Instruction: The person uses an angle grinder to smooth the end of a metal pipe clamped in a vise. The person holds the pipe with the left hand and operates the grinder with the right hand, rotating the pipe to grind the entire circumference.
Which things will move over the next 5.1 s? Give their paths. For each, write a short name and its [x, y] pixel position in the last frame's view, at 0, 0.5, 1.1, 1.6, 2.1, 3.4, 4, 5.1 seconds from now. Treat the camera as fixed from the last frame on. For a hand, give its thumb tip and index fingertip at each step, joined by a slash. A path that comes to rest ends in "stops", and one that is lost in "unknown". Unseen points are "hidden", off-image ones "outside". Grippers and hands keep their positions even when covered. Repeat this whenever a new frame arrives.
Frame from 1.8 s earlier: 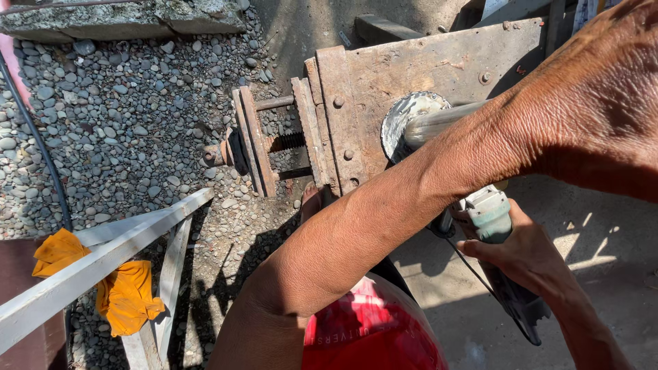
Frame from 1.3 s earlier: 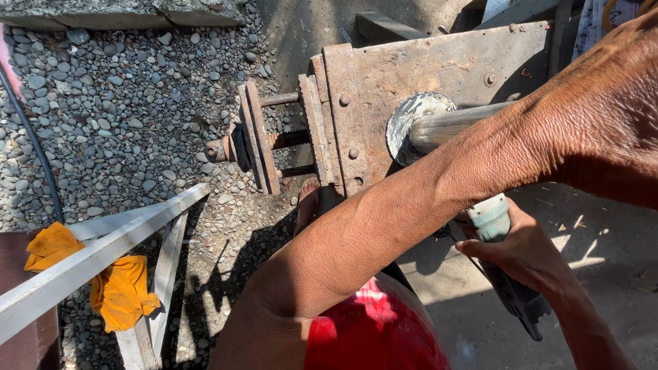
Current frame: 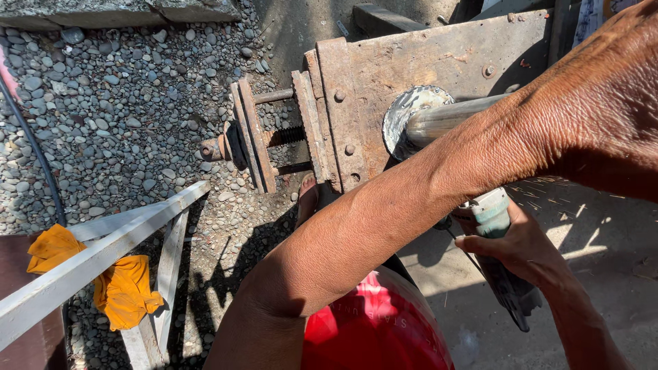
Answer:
green and black angle grinder: [492, 224] [494, 223] [492, 224] [512, 193] [498, 198] [510, 177] [492, 198] [505, 185]
steel pipe with round base flange: [450, 117] [448, 118] [449, 116] [441, 116] [435, 115] [426, 114] [428, 116] outside
left hand: outside outside outside outside [657, 129]/outside [636, 123]/outside [633, 126]/outside [612, 118]/outside
right hand: [461, 239]/[475, 209] [462, 240]/[474, 209] [460, 241]/[477, 210] [485, 209]/[512, 164] [476, 213]/[499, 170] [481, 200]/[508, 153] [471, 212]/[493, 170] [473, 209]/[489, 170]

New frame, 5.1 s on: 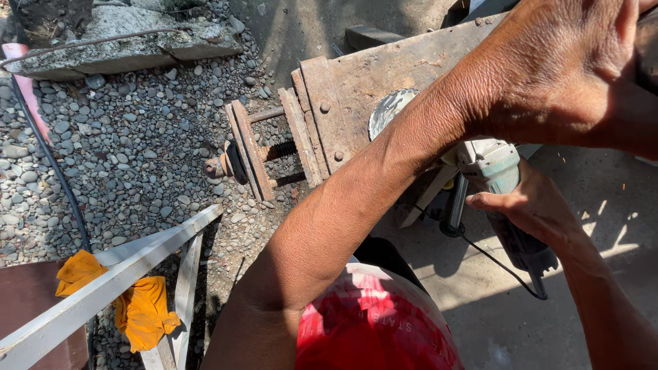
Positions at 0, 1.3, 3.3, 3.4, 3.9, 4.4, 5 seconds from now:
green and black angle grinder: [500, 180] [463, 193] [499, 179] [487, 192] [481, 190] [493, 174] [489, 174]
steel pipe with round base flange: [648, 51] [549, 41] hidden [628, 63] [621, 51] [621, 53] [624, 55]
left hand: [590, 104]/[630, 29] [556, 112]/outside unknown
right hand: [470, 206]/[484, 167] [447, 223]/[479, 180] [469, 205]/[492, 161] [465, 212]/[487, 174] [462, 215]/[484, 177] [465, 203]/[491, 167] [466, 202]/[492, 167]

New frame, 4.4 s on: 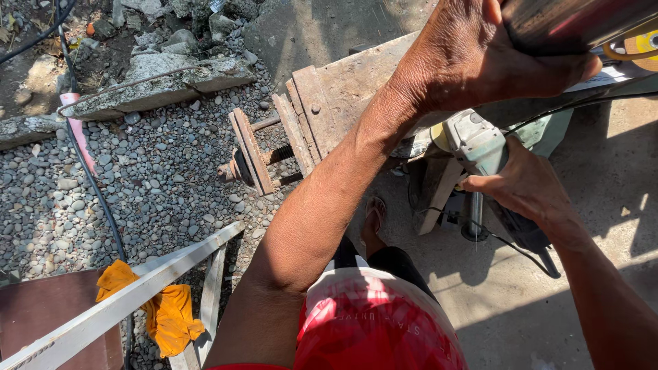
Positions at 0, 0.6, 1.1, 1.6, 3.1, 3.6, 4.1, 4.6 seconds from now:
green and black angle grinder: [490, 162] [486, 163] [484, 178] [482, 170] [505, 161] [497, 163] [499, 167] [494, 170]
steel pipe with round base flange: [555, 23] [562, 24] [572, 11] [561, 10] [572, 17] [571, 21] [578, 30] [580, 30]
left hand: [582, 83]/[557, 21] [592, 77]/[557, 21] [586, 84]/outside [576, 84]/outside [606, 65]/outside [600, 55]/outside [613, 85]/outside [604, 87]/[590, 0]
right hand: [465, 192]/[490, 157] [465, 191]/[490, 157] [463, 202]/[487, 167] [457, 196]/[483, 163] [476, 193]/[507, 156] [477, 189]/[504, 156] stops

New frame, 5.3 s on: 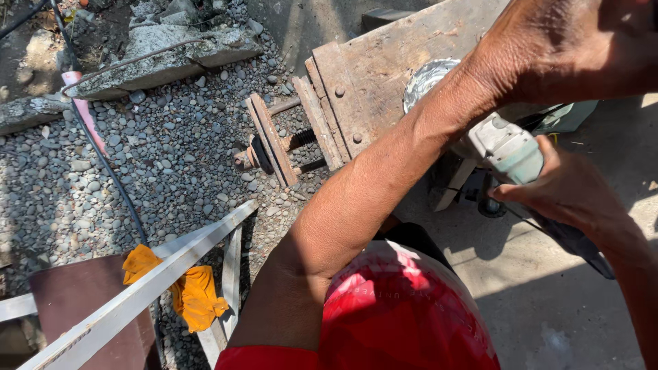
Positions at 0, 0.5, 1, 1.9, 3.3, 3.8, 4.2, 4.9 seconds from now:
green and black angle grinder: [522, 166] [528, 155] [549, 159] [522, 172] [536, 163] [520, 172] [518, 183] [522, 187]
steel pipe with round base flange: hidden hidden outside outside [433, 85] [434, 85] [457, 84] [470, 81]
right hand: [496, 196]/[522, 156] [490, 188]/[520, 148] [517, 190]/[556, 160] [491, 201]/[520, 158] [503, 191]/[529, 148] [492, 198]/[517, 160] [490, 208]/[521, 171] [491, 209]/[517, 170]

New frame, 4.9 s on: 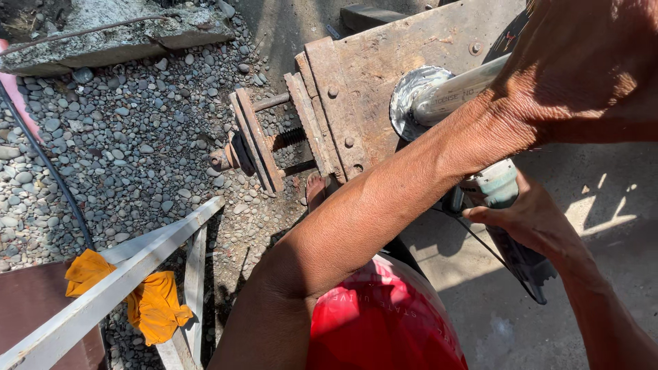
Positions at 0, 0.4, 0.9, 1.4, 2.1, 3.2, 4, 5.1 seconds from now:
green and black angle grinder: [499, 195] [498, 201] [495, 200] [495, 198] [492, 196] [512, 178] [498, 182] [495, 214]
steel pipe with round base flange: [461, 90] [460, 92] [460, 91] [457, 91] [455, 89] [451, 89] [452, 88] outside
left hand: [647, 70]/[655, 33] outside outside outside outside outside outside [642, 100]/outside
right hand: [471, 216]/[493, 178] [468, 220]/[490, 193] [467, 224]/[491, 194] [463, 221]/[485, 191] [467, 223]/[483, 194] [482, 201]/[499, 168] [470, 201]/[482, 178] [481, 225]/[479, 214]

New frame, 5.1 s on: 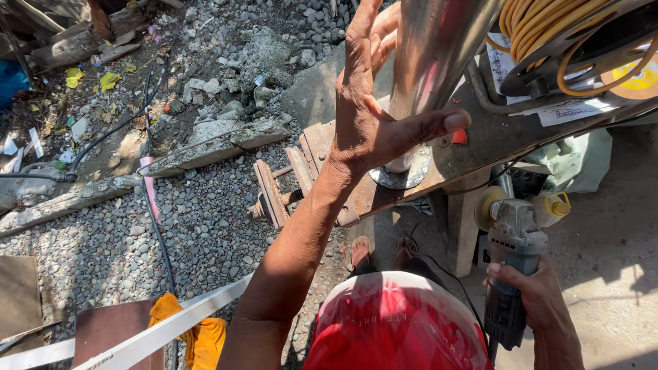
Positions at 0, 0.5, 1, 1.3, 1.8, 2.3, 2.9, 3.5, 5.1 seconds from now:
green and black angle grinder: [511, 257] [529, 256] [516, 235] [480, 236] [458, 243] [470, 240] [480, 243] [504, 236] [493, 248]
steel pipe with round base flange: [432, 67] [423, 97] [423, 97] [423, 97] [423, 97] [423, 97] [530, 97] [520, 93] [399, 143]
left hand: [467, 124]/[382, 0] [447, 241]/[415, 205] [507, 329]/[473, 280] [495, 325]/[487, 296] [478, 312]/[481, 303] [449, 306]/[425, 268] [521, 115]/[518, 103] [507, 112]/[506, 107] [535, 113]/[515, 84]
right hand: [495, 267]/[497, 259] [526, 269]/[511, 240] [492, 263]/[491, 235] [467, 254]/[474, 235] [453, 242]/[457, 235] [464, 237]/[469, 231] [470, 235]/[476, 231] [484, 239]/[501, 230] [470, 256]/[486, 239]

